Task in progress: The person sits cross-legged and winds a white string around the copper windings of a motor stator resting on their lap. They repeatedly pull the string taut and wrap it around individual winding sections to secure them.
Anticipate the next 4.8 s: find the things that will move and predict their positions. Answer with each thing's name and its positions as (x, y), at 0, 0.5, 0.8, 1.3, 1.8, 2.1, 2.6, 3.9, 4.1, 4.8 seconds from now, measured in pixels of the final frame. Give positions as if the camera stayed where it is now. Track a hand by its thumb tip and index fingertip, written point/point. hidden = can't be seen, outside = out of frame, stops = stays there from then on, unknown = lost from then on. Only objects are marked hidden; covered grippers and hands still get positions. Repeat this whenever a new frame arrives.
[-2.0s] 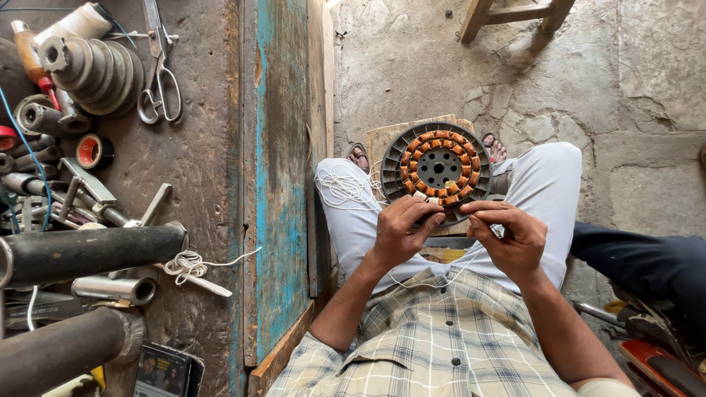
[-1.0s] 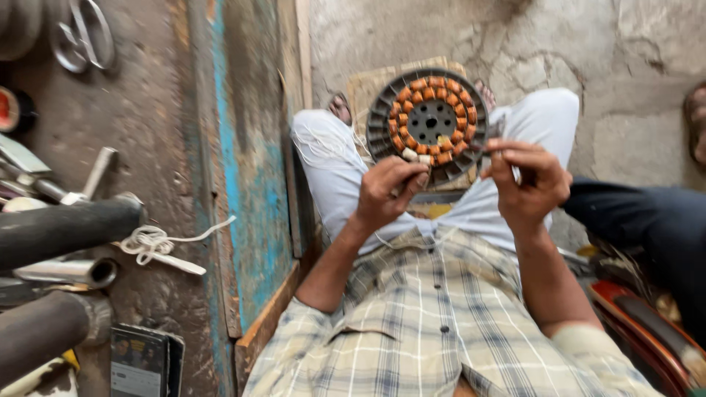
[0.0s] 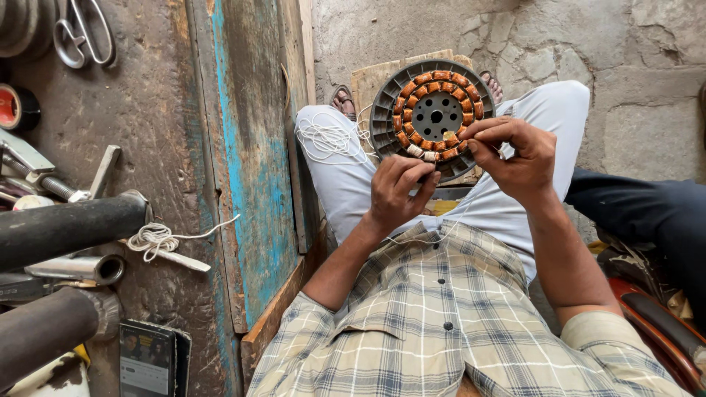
long white binding string: (437, 165) (436, 168) (428, 166) (437, 171) (411, 178) (414, 161) (427, 172) (437, 158) stops
left hand: (438, 173)/(430, 168) (439, 175)/(430, 173) (427, 174)/(416, 172) (440, 197)/(439, 189) (393, 158)/(402, 151) (411, 170)/(420, 163) (427, 186)/(422, 180) (414, 207)/(432, 201) (407, 191)/(432, 190) (435, 208)/(443, 202)
right hand: (471, 140)/(481, 139) (468, 133)/(477, 130) (454, 131)/(456, 124) (454, 125)/(454, 117) (444, 134)/(440, 126) (440, 140)/(440, 129) (445, 134)/(450, 123) (557, 173)/(547, 178) (622, 128)/(670, 105) (501, 145)/(512, 103)

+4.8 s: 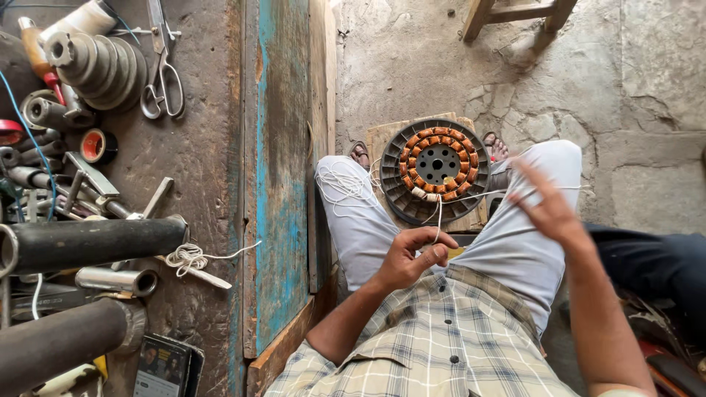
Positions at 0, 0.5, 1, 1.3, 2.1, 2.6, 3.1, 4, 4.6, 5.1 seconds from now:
long white binding string: (443, 202) (447, 200) (451, 198) (444, 200) (449, 197) (447, 198) (450, 204) (457, 205) stops
right hand: (505, 196)/(513, 159) (533, 174)/(548, 144) (565, 151)/(586, 125) (628, 151)/(603, 168) (497, 203)/(498, 167) (514, 186)/(526, 152) (529, 184)/(547, 147) (638, 139)/(641, 131) (606, 135)/(642, 115) (601, 141)/(634, 126)

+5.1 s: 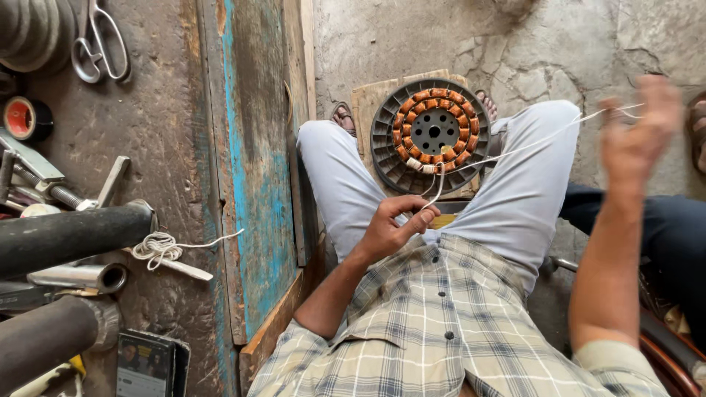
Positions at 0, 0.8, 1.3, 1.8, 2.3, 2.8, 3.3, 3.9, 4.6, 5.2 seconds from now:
long white binding string: (446, 173) (440, 178) (426, 173) (445, 173) (447, 176) (444, 177) (446, 177) (446, 177) (451, 161) (449, 156)
left hand: (432, 216)/(438, 213) (438, 225)/(445, 224) (421, 197)/(447, 203) (428, 139)/(432, 124) (431, 182)/(432, 168) (428, 177)/(432, 167) (430, 174)/(427, 168) (430, 176)/(430, 167) (437, 181)/(428, 165) (433, 176)/(432, 170)
right hand: (600, 98)/(635, 81) (497, 185)/(493, 188) (433, 195)/(433, 180) (431, 191)/(438, 188) (431, 192)/(441, 188) (428, 195)/(435, 192) (428, 194)/(436, 192) (429, 194)/(434, 191) (436, 166)/(444, 167) (438, 163)/(447, 160)

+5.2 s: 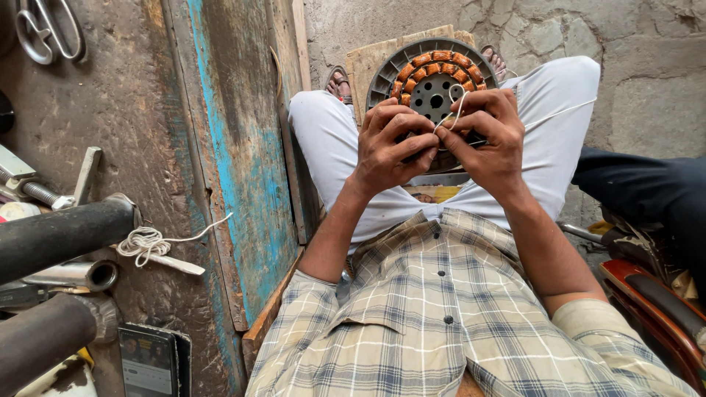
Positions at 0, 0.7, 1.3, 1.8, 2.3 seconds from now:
long white binding string: (452, 124) (499, 132) (470, 169) (451, 165) (433, 158)
right hand: (441, 132)/(451, 128) (655, 92)/(663, 77) (478, 198)/(471, 188) (457, 186)/(450, 207) (425, 213)/(422, 217)

